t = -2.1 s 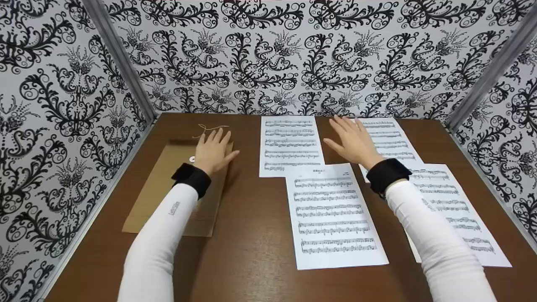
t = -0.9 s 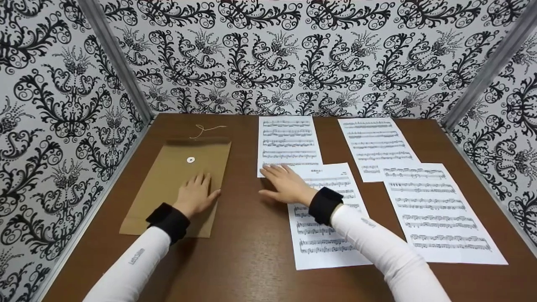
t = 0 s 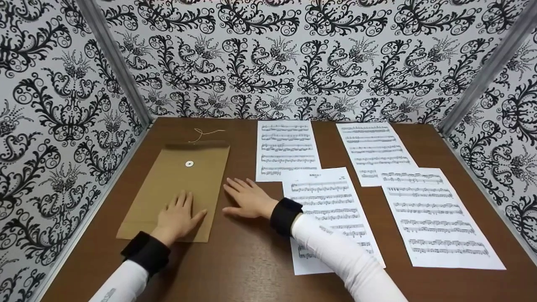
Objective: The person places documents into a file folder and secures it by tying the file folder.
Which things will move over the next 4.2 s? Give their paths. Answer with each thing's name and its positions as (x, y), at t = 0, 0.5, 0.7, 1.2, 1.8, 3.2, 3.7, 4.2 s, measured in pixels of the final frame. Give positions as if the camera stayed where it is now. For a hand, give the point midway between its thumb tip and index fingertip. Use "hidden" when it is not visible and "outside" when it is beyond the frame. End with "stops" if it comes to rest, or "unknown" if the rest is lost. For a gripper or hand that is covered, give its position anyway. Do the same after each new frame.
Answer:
brown string-tie file folder: (175, 190) (177, 193) (177, 194) (182, 197) (183, 197) (187, 198) stops

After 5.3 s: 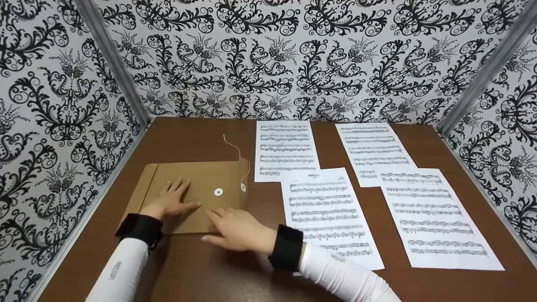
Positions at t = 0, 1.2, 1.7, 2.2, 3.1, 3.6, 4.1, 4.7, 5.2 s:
brown string-tie file folder: (185, 197) (187, 197) (187, 197) (186, 196) (188, 189) (188, 187) (186, 187) (186, 188) (190, 185)
left hand: (196, 195) (195, 195) (196, 195) (195, 194) (195, 187) (216, 181) (226, 176) (228, 176) (219, 183)
right hand: (206, 226) (248, 210) (251, 212) (247, 209) (245, 193) stops

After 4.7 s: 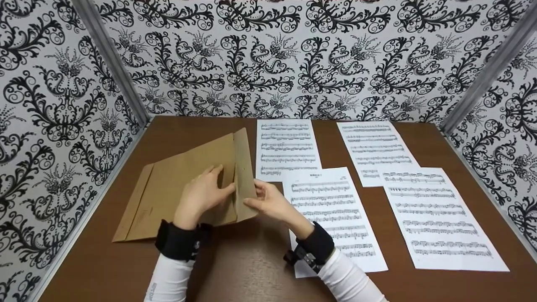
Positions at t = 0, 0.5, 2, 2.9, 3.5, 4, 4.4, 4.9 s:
left hand: (228, 177) (220, 184) (212, 176) (228, 195) (229, 199) (233, 203) (237, 205) (259, 207)
right hand: (244, 194) (246, 191) (247, 188) (249, 201) (246, 205) (248, 206) (261, 205) (290, 198)

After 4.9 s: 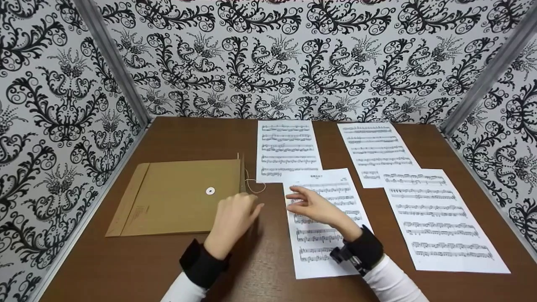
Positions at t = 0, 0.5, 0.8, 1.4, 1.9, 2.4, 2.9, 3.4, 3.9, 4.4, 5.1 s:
sheet music page with title: (331, 221) (331, 221) (331, 221) (331, 221) (332, 220) (332, 219) (331, 217) (331, 216) (327, 211) (325, 197) (329, 186)
left hand: (259, 207) (289, 235) (298, 241) (299, 241) unknown
right hand: (290, 199) (321, 195) (339, 190) (355, 191) (357, 191) (360, 190) (355, 193) (354, 192) (353, 189) (357, 181) (364, 177)

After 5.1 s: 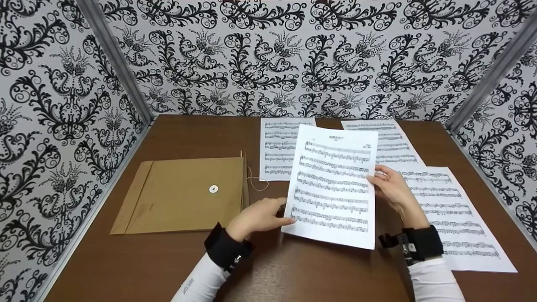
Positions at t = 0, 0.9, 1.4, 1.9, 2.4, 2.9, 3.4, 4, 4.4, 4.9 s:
sheet music page with title: (333, 185) (330, 176) (323, 176) (319, 182) (310, 191) (306, 196) (306, 195) (312, 178) (315, 169) (313, 165)
left hand: (295, 218) (288, 185) (280, 179) (272, 181) (264, 185) (260, 190) (261, 188) (260, 174) (265, 173) (275, 180)

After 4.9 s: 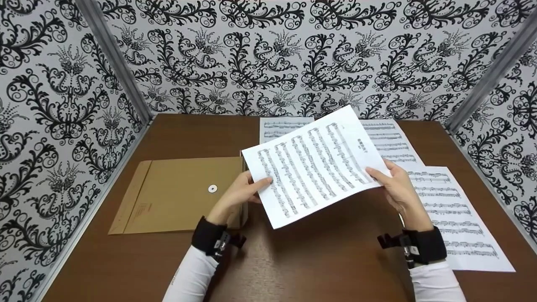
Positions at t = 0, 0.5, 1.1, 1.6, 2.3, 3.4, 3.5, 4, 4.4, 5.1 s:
sheet music page with title: (312, 165) (306, 167) (300, 171) (301, 179) (305, 186) (298, 174) (296, 174) (295, 177) (297, 181) (293, 182)
left hand: (275, 180) (268, 175) (259, 168) (260, 174) (265, 177) (238, 179) (238, 181) (243, 191) stops
right hand: (370, 165) (362, 168) (351, 179) (358, 177) (348, 183) (334, 169) (331, 168) (328, 166) stops

